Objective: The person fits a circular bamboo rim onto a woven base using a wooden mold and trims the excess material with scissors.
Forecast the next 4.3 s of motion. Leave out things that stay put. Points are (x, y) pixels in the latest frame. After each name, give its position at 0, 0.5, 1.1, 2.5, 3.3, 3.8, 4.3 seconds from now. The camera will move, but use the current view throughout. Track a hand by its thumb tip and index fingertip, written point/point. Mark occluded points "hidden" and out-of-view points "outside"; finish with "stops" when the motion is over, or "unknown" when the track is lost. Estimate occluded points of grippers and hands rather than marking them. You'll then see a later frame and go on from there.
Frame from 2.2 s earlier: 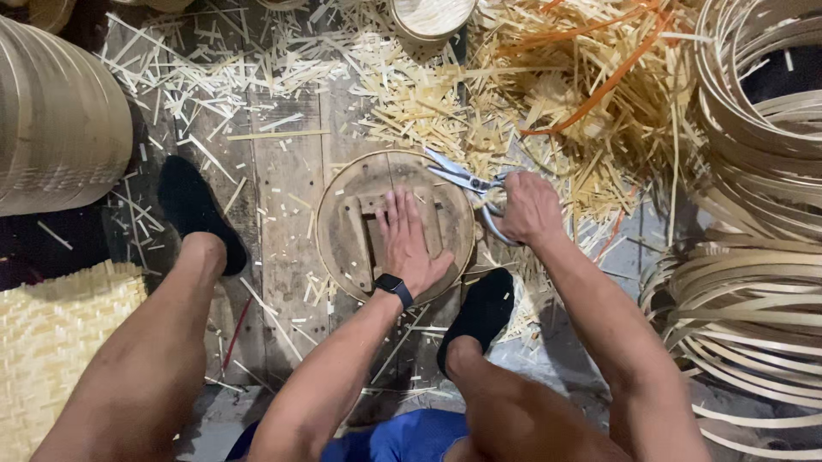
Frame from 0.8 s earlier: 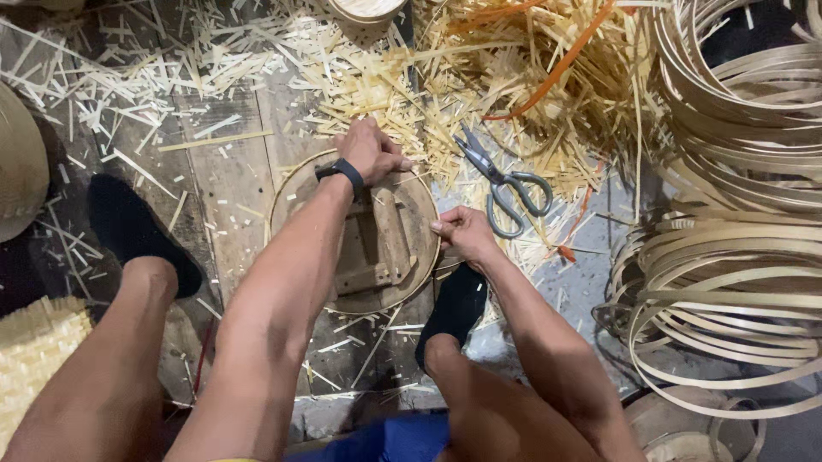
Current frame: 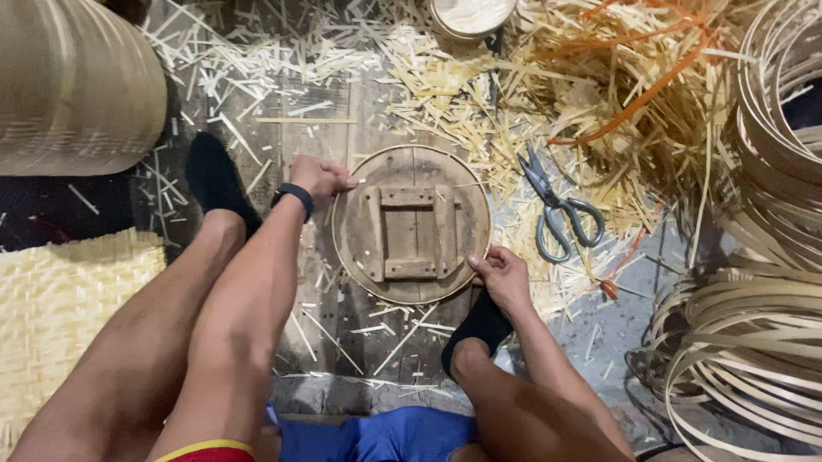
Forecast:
round wooden mold: (411, 225) (415, 217) (418, 198) (429, 220) (386, 201) stops
round woven bamboo tray: (411, 225) (416, 216) (418, 197) (381, 171) (418, 137) outside outside
left hand: (354, 181)/(345, 180) (347, 238)/(347, 240) (374, 248)/(373, 251) (277, 109)/(289, 115) (414, 242)/(423, 218) outside outside
right hand: (473, 258)/(475, 253) (477, 252)/(479, 249) (481, 243)/(487, 245) (519, 247)/(472, 237) (498, 262)/(488, 268) (510, 252)/(501, 254) (516, 244)/(509, 248)

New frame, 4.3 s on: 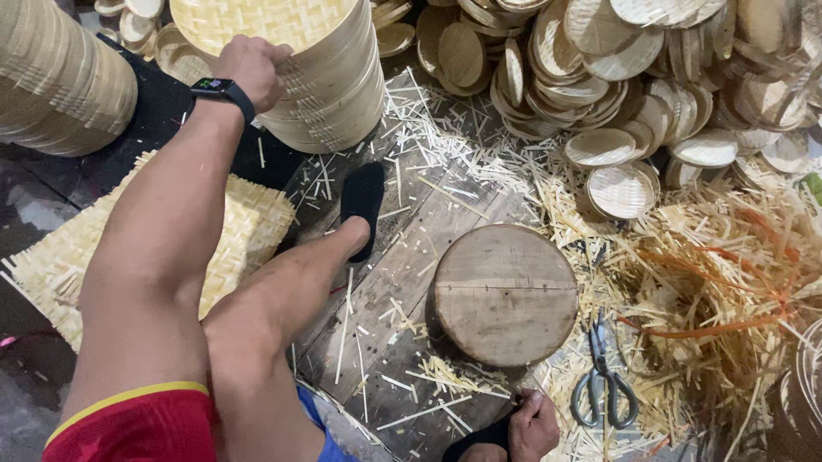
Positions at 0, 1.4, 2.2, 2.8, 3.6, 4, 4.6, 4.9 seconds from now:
round woven bamboo tray: (266, 13) hidden (324, 73) hidden hidden hidden hidden hidden
square woven bamboo mat: (148, 257) (175, 142) (466, 187) (497, 298) (532, 320) (508, 287) (497, 307) (499, 303)
left hand: (271, 72)/(288, 50) (159, 231)/(151, 219) (343, 313)/(380, 259) (430, 266)/(414, 248) (493, 364)/(497, 360) (439, 268)/(433, 260) (444, 273)/(429, 252) (443, 273)/(429, 249)
right hand: (536, 392)/(526, 392) (531, 386)/(525, 385) (531, 382)/(525, 381) (540, 365)/(546, 364) (475, 333)/(493, 306) (476, 329)/(499, 299) (819, 461)/outside outside

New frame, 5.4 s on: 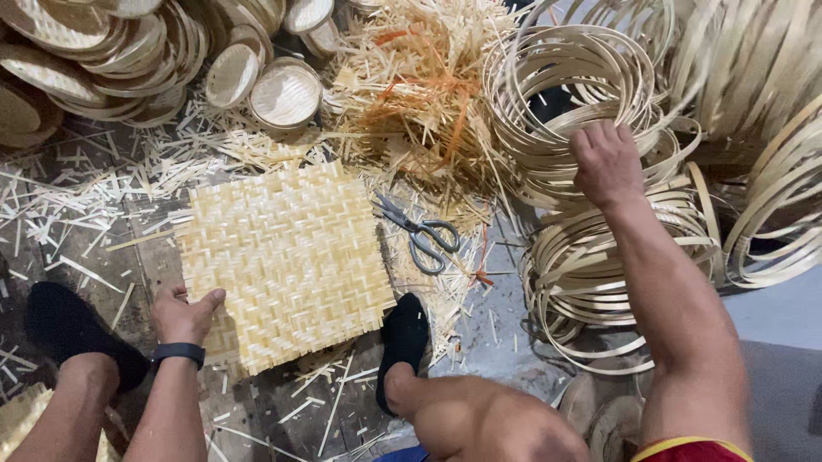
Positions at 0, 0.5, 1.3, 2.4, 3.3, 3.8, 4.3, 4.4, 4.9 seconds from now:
square woven bamboo mat: (285, 263) (293, 266) (255, 267) stops
thin bamboo rim hoop: hidden (620, 93) (301, 185) (289, 221) (252, 232) (272, 262) (275, 261) (278, 266) (277, 268)
left hand: (219, 293)/(188, 291) (227, 294)/(178, 285) (164, 249)/(205, 270) (146, 259)/(173, 300) (147, 290)/(149, 274) (196, 298)/(180, 289) (201, 298)/(189, 295) stops
right hand: (594, 154)/(585, 145) (687, 104)/(675, 124) (408, 87)/(410, 124) (398, 149)/(384, 174) (351, 201)/(351, 194) (347, 239)/(347, 230) (350, 238)/(353, 231) stops

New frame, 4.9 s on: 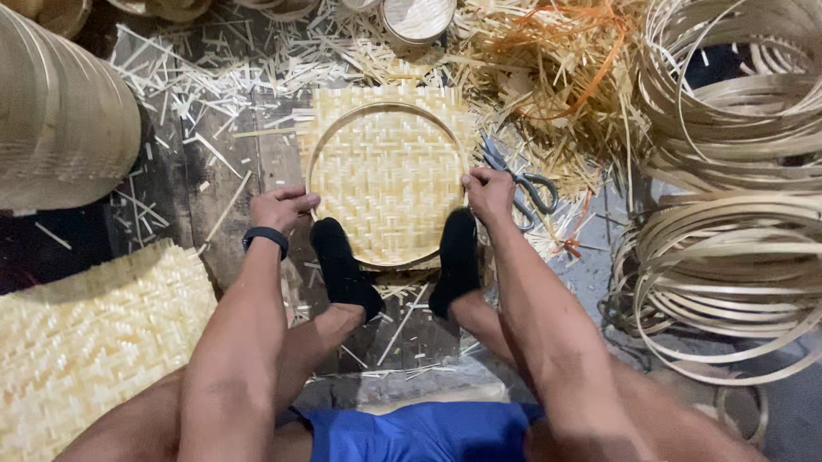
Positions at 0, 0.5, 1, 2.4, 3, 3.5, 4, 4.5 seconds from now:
round wooden mold: hidden hidden hidden hidden hidden (386, 147) (384, 190) (384, 202)
square woven bamboo mat: (387, 177) (393, 153) (387, 118) (385, 168) (383, 188) (393, 154) (391, 169) (391, 175)
thin bamboo rim hoop: (388, 185) (390, 176) (390, 164) (382, 184) (380, 192) (380, 175) (384, 192) (384, 202)
left hand: (314, 200)/(306, 193) (363, 125)/(351, 100) (389, 90)/(387, 94) (299, 125)/(304, 132) (290, 167)/(301, 184) (250, 134)/(287, 132) (357, 199)/(312, 181) (365, 215)/(329, 175)
right hand: (466, 178)/(472, 172) (355, 252)/(361, 198) (386, 143)/(385, 117) (454, 125)/(455, 137) (479, 171)/(482, 180) (499, 129)/(480, 135) (414, 170)/(426, 141) (402, 194)/(400, 145)

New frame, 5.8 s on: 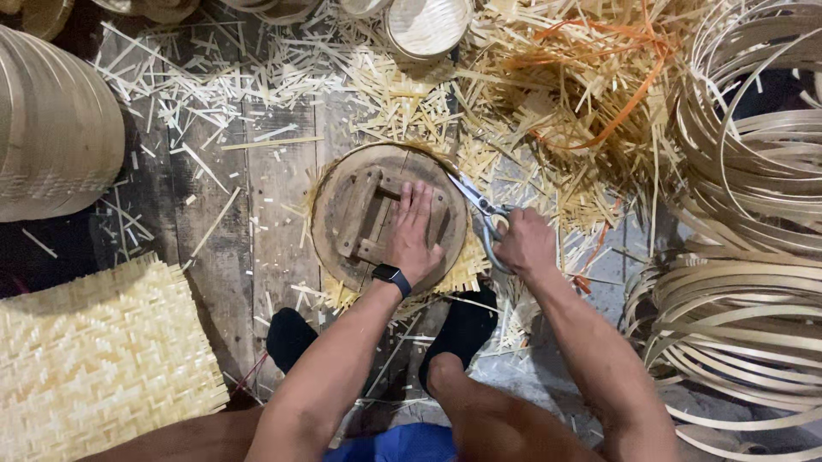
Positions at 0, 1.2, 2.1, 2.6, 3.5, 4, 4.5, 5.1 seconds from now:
large metal scissors: (485, 212) (490, 200) (493, 199) (497, 200) (487, 193) (487, 210) (544, 237) (481, 202)
left hand: (438, 245)/(427, 185) (456, 226)/(402, 195) (432, 278)/(420, 218) (410, 292)/(423, 230) (441, 248)/(404, 188) (440, 253)/(409, 191) (501, 205)/(500, 178) (444, 232)/(405, 182)
right hand: (494, 227)/(515, 219) (491, 212)/(516, 191) (500, 211)/(518, 197) (499, 208)/(521, 195) (502, 206)/(513, 199) (496, 224)/(514, 232) (551, 269)/(510, 276) (485, 223)/(513, 205)

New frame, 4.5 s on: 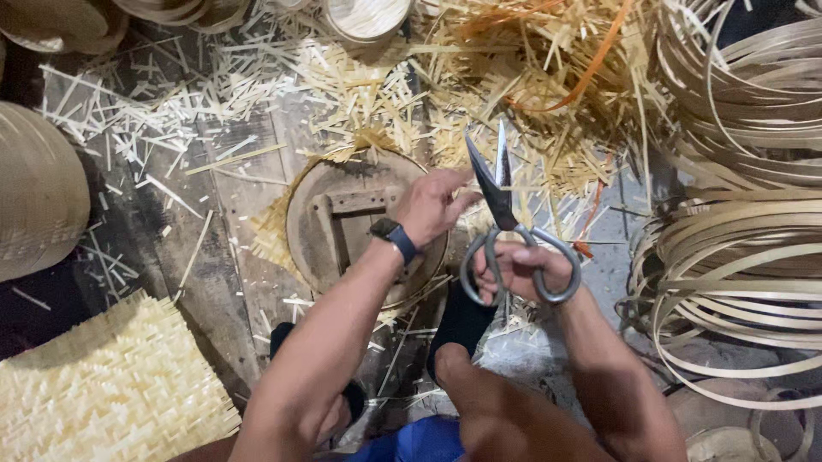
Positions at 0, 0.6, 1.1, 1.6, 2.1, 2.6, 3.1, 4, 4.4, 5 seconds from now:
large metal scissors: (507, 225) (453, 189) (440, 179) (439, 172) (442, 181) (448, 172) (456, 174) (457, 177) (446, 175) (445, 172)
square woven bamboo mat: (358, 225) (360, 225) (359, 224) (365, 221) (364, 222) (366, 219) (367, 220) (374, 226) stops
left hand: (468, 192)/(464, 163) (419, 227)/(368, 183) (409, 252)/(388, 193) (400, 260)/(404, 202) (425, 229)/(365, 203) (424, 247)/(379, 203) (415, 263)/(388, 205) (382, 278)/(401, 219) (379, 279)/(405, 230) (369, 279)/(403, 242)
right hand: (522, 256)/(483, 267) (462, 209)/(490, 186) (456, 201)/(482, 179) (458, 188)/(480, 175) (457, 198)/(484, 191) (470, 187)/(486, 174) (477, 190)/(490, 172) (475, 188)/(494, 177) (469, 190)/(492, 178) (457, 182)/(474, 158)

